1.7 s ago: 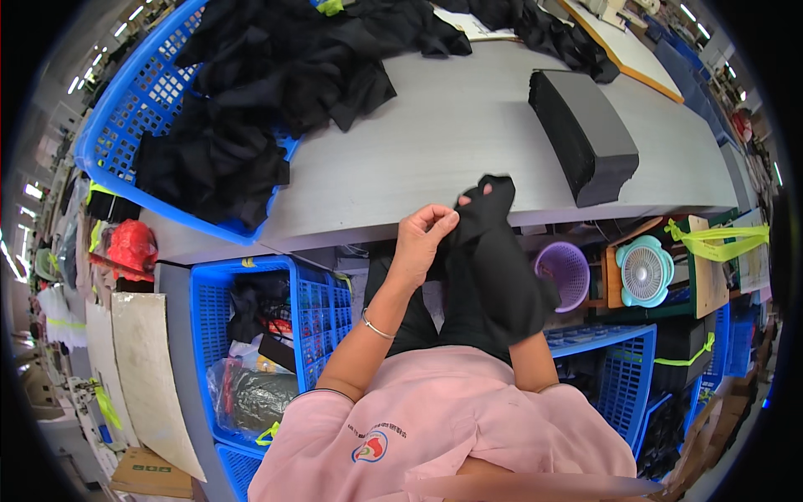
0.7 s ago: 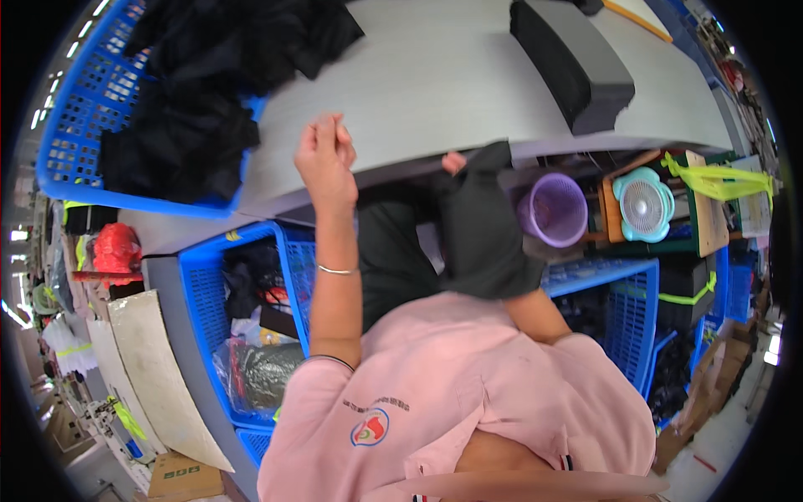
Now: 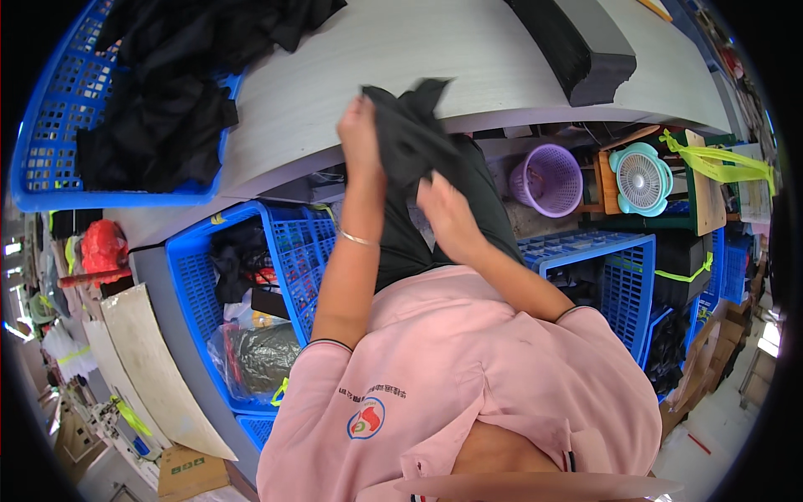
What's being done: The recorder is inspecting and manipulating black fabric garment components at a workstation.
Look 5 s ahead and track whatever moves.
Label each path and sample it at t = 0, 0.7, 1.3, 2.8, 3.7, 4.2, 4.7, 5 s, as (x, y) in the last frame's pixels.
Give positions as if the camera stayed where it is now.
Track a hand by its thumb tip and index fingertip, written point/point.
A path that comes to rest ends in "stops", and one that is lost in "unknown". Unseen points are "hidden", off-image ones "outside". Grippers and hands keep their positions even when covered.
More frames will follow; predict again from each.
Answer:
black fabric sleeve: (409, 136) (432, 171) (470, 243) (386, 217) (389, 189) (390, 129) (392, 73) (411, 63)
left hand: (366, 97)/(379, 102) (402, 126)/(399, 135) (455, 227)/(481, 222) (377, 206)/(388, 184) (389, 191)/(396, 168) unknown
right hand: (414, 200)/(408, 180) (455, 156)/(446, 143) (395, 203)/(393, 209) (446, 171)/(447, 167) (445, 153)/(448, 121) (464, 129)/(459, 120) (470, 100)/(467, 101) (406, 116)/(417, 109)

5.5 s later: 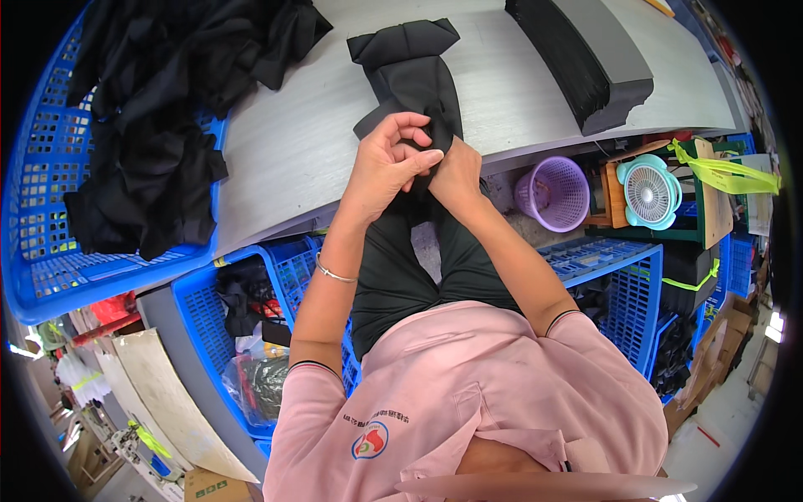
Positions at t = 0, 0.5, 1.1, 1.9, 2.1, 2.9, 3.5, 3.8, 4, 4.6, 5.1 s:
black fabric sleeve: (414, 94) (411, 93) (418, 80) (418, 80) (418, 80) (418, 80) (439, 81) (464, 132) (477, 140) (473, 153) (464, 165)
dark grey stiffener panel: (602, 35) (602, 35) (597, 24) (523, 125) (508, 184) (491, 193) (466, 159) hidden hidden hidden hidden
left hand: (436, 154)/(429, 130) (437, 159)/(416, 151) (398, 124)/(358, 94) (495, 197)/(515, 188) (498, 216)/(533, 210) (442, 194)/(430, 163) (440, 167)/(455, 138) (465, 243)/(490, 212) (462, 244)/(448, 192) (465, 238)/(465, 186) (452, 218)/(446, 167)
right hand: (413, 158)/(426, 142) (418, 154)/(422, 137) (559, 62)/(583, 49) (529, 213)/(534, 204) (519, 269)/(522, 261) (517, 251)/(519, 220) (484, 209)/(486, 183) (472, 174)/(470, 160) (494, 160)/(481, 147) (515, 179)/(476, 155) (497, 186)/(467, 163)

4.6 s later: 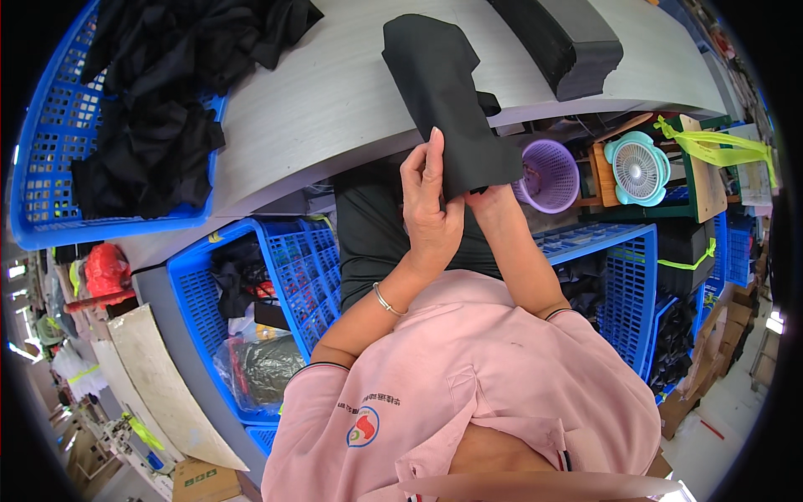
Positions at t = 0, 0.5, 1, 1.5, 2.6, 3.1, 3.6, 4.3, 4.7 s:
black fabric sleeve: (445, 107) (436, 116) (438, 109) (437, 108) (431, 81) (413, 66) (396, 161) (457, 220) (477, 235)
left hand: (445, 190)/(437, 131) (429, 166)/(417, 112) (432, 188)/(431, 127) (430, 187)/(422, 133) (403, 169)/(411, 170) (424, 172)/(433, 173) (375, 174)/(389, 166) (419, 202)/(430, 185) (446, 203)/(455, 190)
right hand: (487, 130)/(450, 111) (469, 134)/(442, 119) (476, 147)/(447, 119) (463, 121)/(435, 114) (413, 158)/(411, 130) (403, 169)/(401, 149) (405, 247)/(406, 234) (501, 210)/(499, 217) (517, 238)/(509, 228)

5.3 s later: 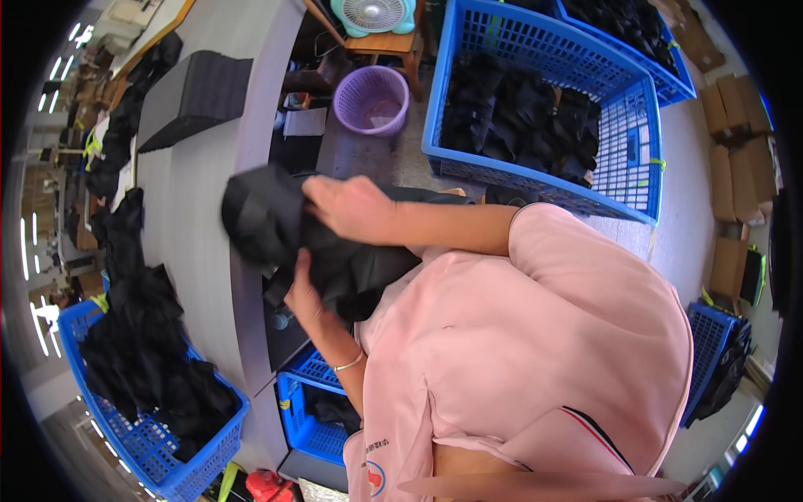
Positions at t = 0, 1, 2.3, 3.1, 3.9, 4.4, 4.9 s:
black fabric sleeve: (314, 245) (594, 129) hidden hidden hidden hidden hidden
black fabric sleeve: hidden hidden (154, 294) (194, 281) (202, 259) (211, 247) (259, 220)
left hand: (305, 251)/(288, 243) (326, 250)/(324, 236) (188, 295)/(169, 299) (212, 296)/(219, 287) (228, 256)/(229, 254) (223, 262)/(221, 261) (327, 235)/(327, 230)
right hand: (313, 211)/(315, 193) (628, 134)/(626, 120) (307, 211)/(290, 200) (306, 236)/(293, 235) (245, 263)/(230, 264) (256, 268)/(247, 268) (243, 219)/(237, 219)

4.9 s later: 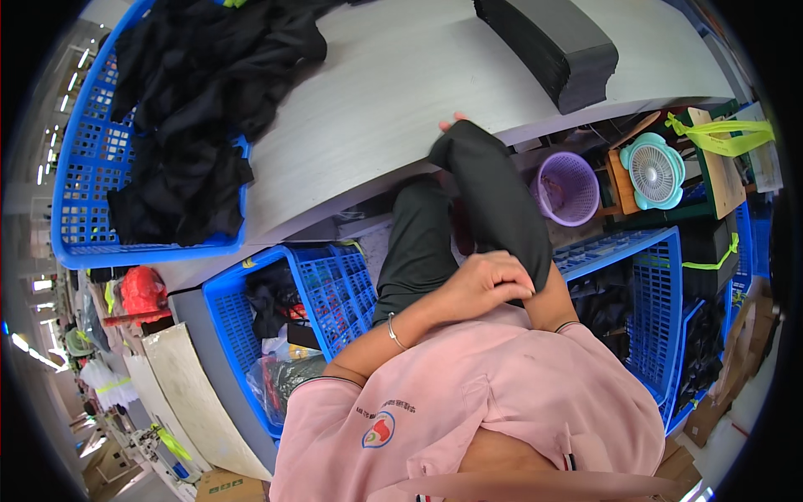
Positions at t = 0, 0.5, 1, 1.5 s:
black fabric sleeve: (498, 201) (523, 206) (492, 172) (414, 174)
left hand: (522, 290)/(523, 284) (519, 265)/(491, 183) (451, 174)/(455, 167) (372, 127)/(370, 130)
right hand: (455, 149)/(448, 137) (479, 140)/(477, 124) (473, 132)/(464, 126) (479, 230)/(481, 208)

